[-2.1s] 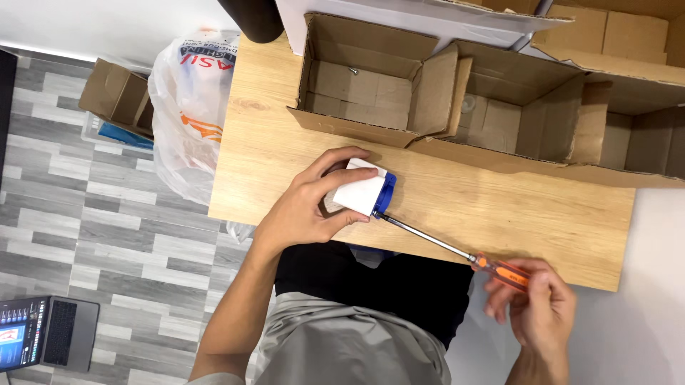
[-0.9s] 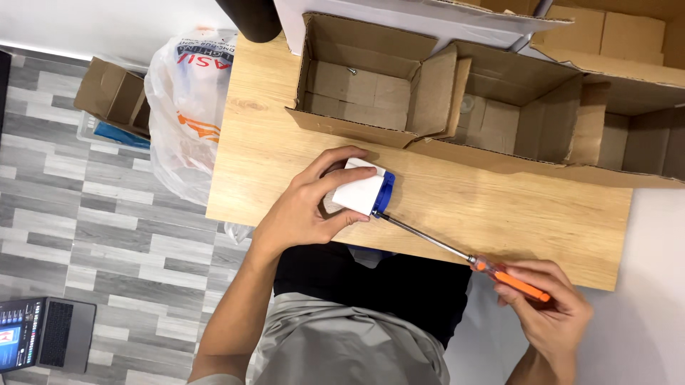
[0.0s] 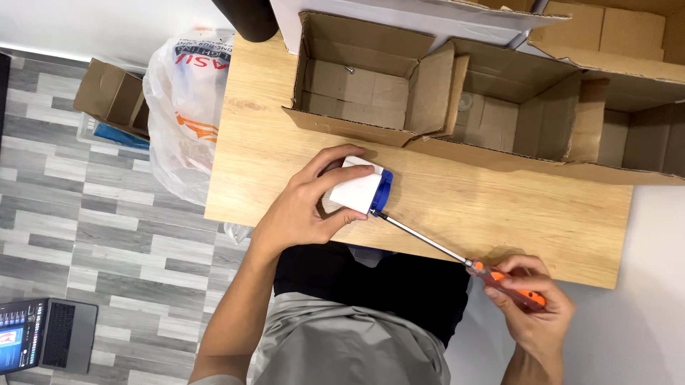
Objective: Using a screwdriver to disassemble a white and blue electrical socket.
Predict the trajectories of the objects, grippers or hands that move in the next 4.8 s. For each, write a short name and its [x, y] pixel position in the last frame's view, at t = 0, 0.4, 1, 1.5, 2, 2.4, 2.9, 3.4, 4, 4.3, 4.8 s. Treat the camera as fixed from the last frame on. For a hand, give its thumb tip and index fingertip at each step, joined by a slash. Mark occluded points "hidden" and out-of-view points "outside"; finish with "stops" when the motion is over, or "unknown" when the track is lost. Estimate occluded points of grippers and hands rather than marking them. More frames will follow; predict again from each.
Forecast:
orange-handled screwdriver: [469, 264] [466, 267] [466, 263] [470, 274] [468, 267] [467, 264] [469, 267] [481, 272] [494, 272] [489, 267] [489, 254]
small metal screw: [372, 212] [374, 211] [373, 210] [373, 212] [374, 211] [374, 211] [375, 211] [384, 214] [364, 157] [353, 125] [332, 67]
left hand: [369, 214]/[372, 170] [369, 213]/[372, 169] [368, 212]/[372, 168] [369, 213]/[371, 168] [370, 213]/[372, 169] [370, 213]/[372, 169] [371, 214]/[372, 170] [379, 230]/[383, 197] [377, 190]/[380, 183] [352, 110]/[348, 85] [361, 213]/[367, 172]
right hand: [487, 292]/[505, 285] [497, 289]/[493, 271] [519, 287]/[491, 268] [485, 306]/[507, 297] [499, 291]/[501, 273] [480, 300]/[504, 273] [482, 295]/[500, 277] [497, 302]/[515, 285] [515, 305]/[530, 286] [510, 298]/[525, 280] [511, 286]/[522, 270]

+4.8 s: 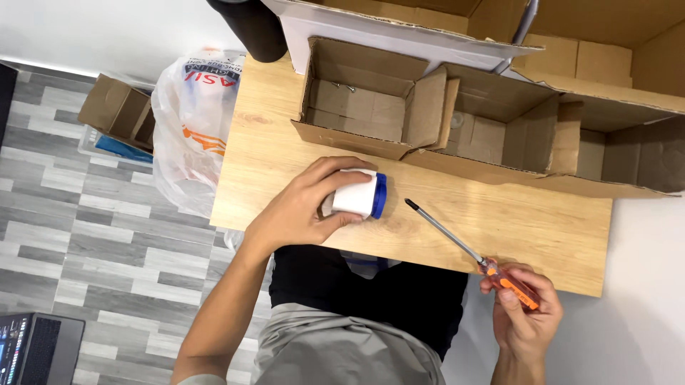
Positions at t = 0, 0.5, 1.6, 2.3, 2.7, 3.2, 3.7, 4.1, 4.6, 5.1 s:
white and blue electrical socket: [359, 194] [358, 204] [359, 206] [357, 208] stops
orange-handled screwdriver: [482, 261] [469, 269] [459, 281] [458, 284] [456, 281] [459, 281] [454, 280] [458, 275] stops
left hand: [362, 217]/[369, 179] [363, 193]/[368, 185] [373, 233]/[371, 190] [372, 236]/[372, 193] [372, 234]/[371, 190] [370, 234]/[370, 190] [370, 231]/[365, 191] [368, 232]/[364, 191] [365, 228]/[365, 190] [359, 228]/[363, 191]
right hand: [503, 291]/[513, 276] [492, 296]/[499, 279] [484, 305]/[490, 291] [469, 314]/[489, 290] [504, 304]/[480, 286] [476, 310]/[493, 289] [493, 300]/[477, 283] [481, 303]/[490, 282] [497, 297]/[488, 280] [482, 299]/[492, 289]

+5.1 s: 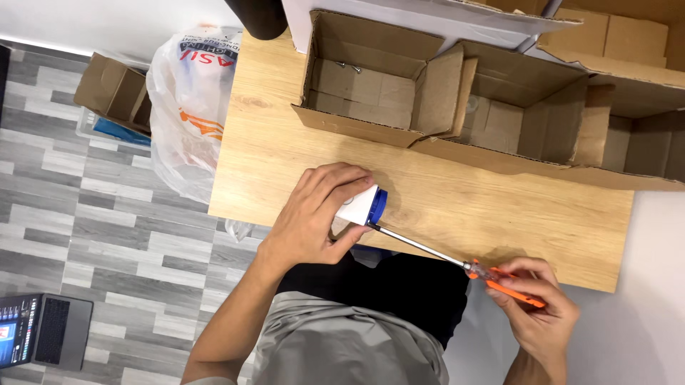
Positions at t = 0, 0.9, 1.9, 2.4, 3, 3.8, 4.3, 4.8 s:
left hand: [365, 222]/[370, 182] [371, 220]/[372, 180] [368, 221]/[382, 196] [365, 223]/[381, 199] [366, 220]/[380, 196] [369, 220]/[381, 194] stops
right hand: [491, 293]/[503, 284] [518, 288]/[508, 270] [504, 283]/[496, 268] [492, 290]/[510, 269] [494, 296]/[511, 277] [493, 290]/[512, 278] [500, 281]/[500, 263] [494, 292]/[506, 258]

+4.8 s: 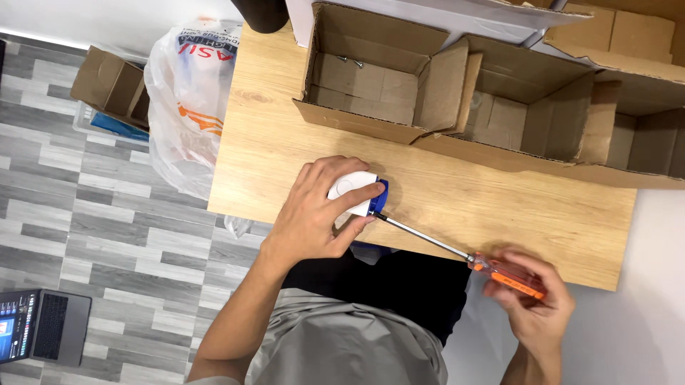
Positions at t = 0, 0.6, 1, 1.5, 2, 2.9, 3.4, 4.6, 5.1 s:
orange-handled screwdriver: [470, 258] [473, 258] [469, 258] [472, 259] [472, 263] [472, 263] [465, 262] [495, 259] [499, 248]
small metal screw: [371, 213] [373, 214] [373, 213] [373, 213] [372, 213] [372, 212] [372, 209] [378, 107] [372, 88]
left hand: [371, 214]/[379, 188] [372, 214]/[380, 188] [371, 213]/[379, 187] [370, 214]/[380, 187] [369, 214]/[379, 187] [371, 214]/[379, 187] [369, 213]/[378, 188] [389, 121]/[387, 104] [361, 215]/[369, 183]
right hand: [496, 290]/[507, 257] [494, 287]/[512, 276] [509, 279]/[500, 260] [489, 285]/[508, 274] [500, 291]/[507, 269] [495, 290]/[512, 280] [505, 282]/[496, 267] [529, 289]/[537, 279] [545, 274]/[567, 263]

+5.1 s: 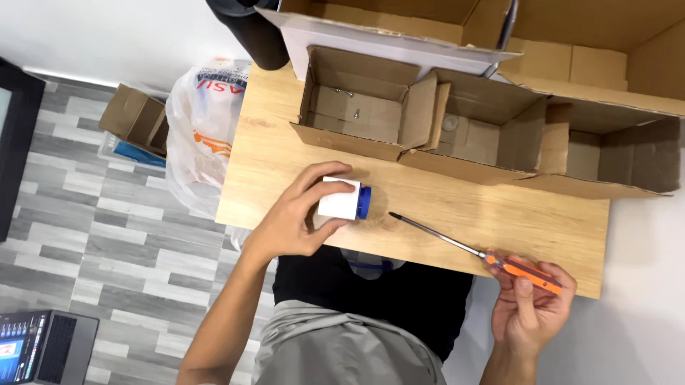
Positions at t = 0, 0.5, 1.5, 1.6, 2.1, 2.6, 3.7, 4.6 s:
orange-handled screwdriver: [482, 255] [477, 258] [459, 248] [458, 247] [452, 253] stops
left hand: [347, 218]/[352, 189] [349, 200]/[351, 174] [364, 219]/[360, 172] [363, 219]/[359, 172] [362, 222]/[359, 173] stops
right hand: [523, 278]/[544, 267] [521, 280]/[536, 269] [502, 266]/[516, 259] [503, 265]/[512, 257] [483, 270]/[495, 262] [476, 278]/[484, 252] [483, 274]/[488, 263] [474, 282]/[487, 265]

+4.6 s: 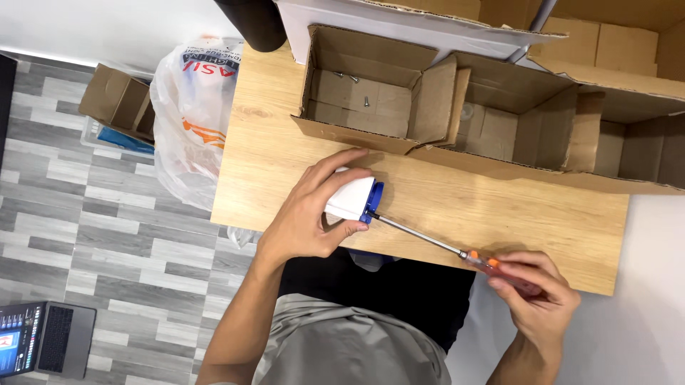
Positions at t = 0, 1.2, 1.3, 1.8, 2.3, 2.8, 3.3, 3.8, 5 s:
left hand: [371, 225]/[370, 173] [367, 221]/[379, 195] [368, 221]/[378, 195] [362, 214]/[377, 194] [359, 215]/[376, 194] [356, 213]/[375, 193] [357, 214]/[375, 194] stops
right hand: [489, 282]/[503, 265] [487, 278]/[504, 254] [506, 272]/[488, 245] [480, 282]/[495, 266] [487, 281]/[491, 261] [507, 277]/[479, 262] [486, 290]/[508, 275] [494, 277]/[505, 262] [504, 284]/[519, 282]

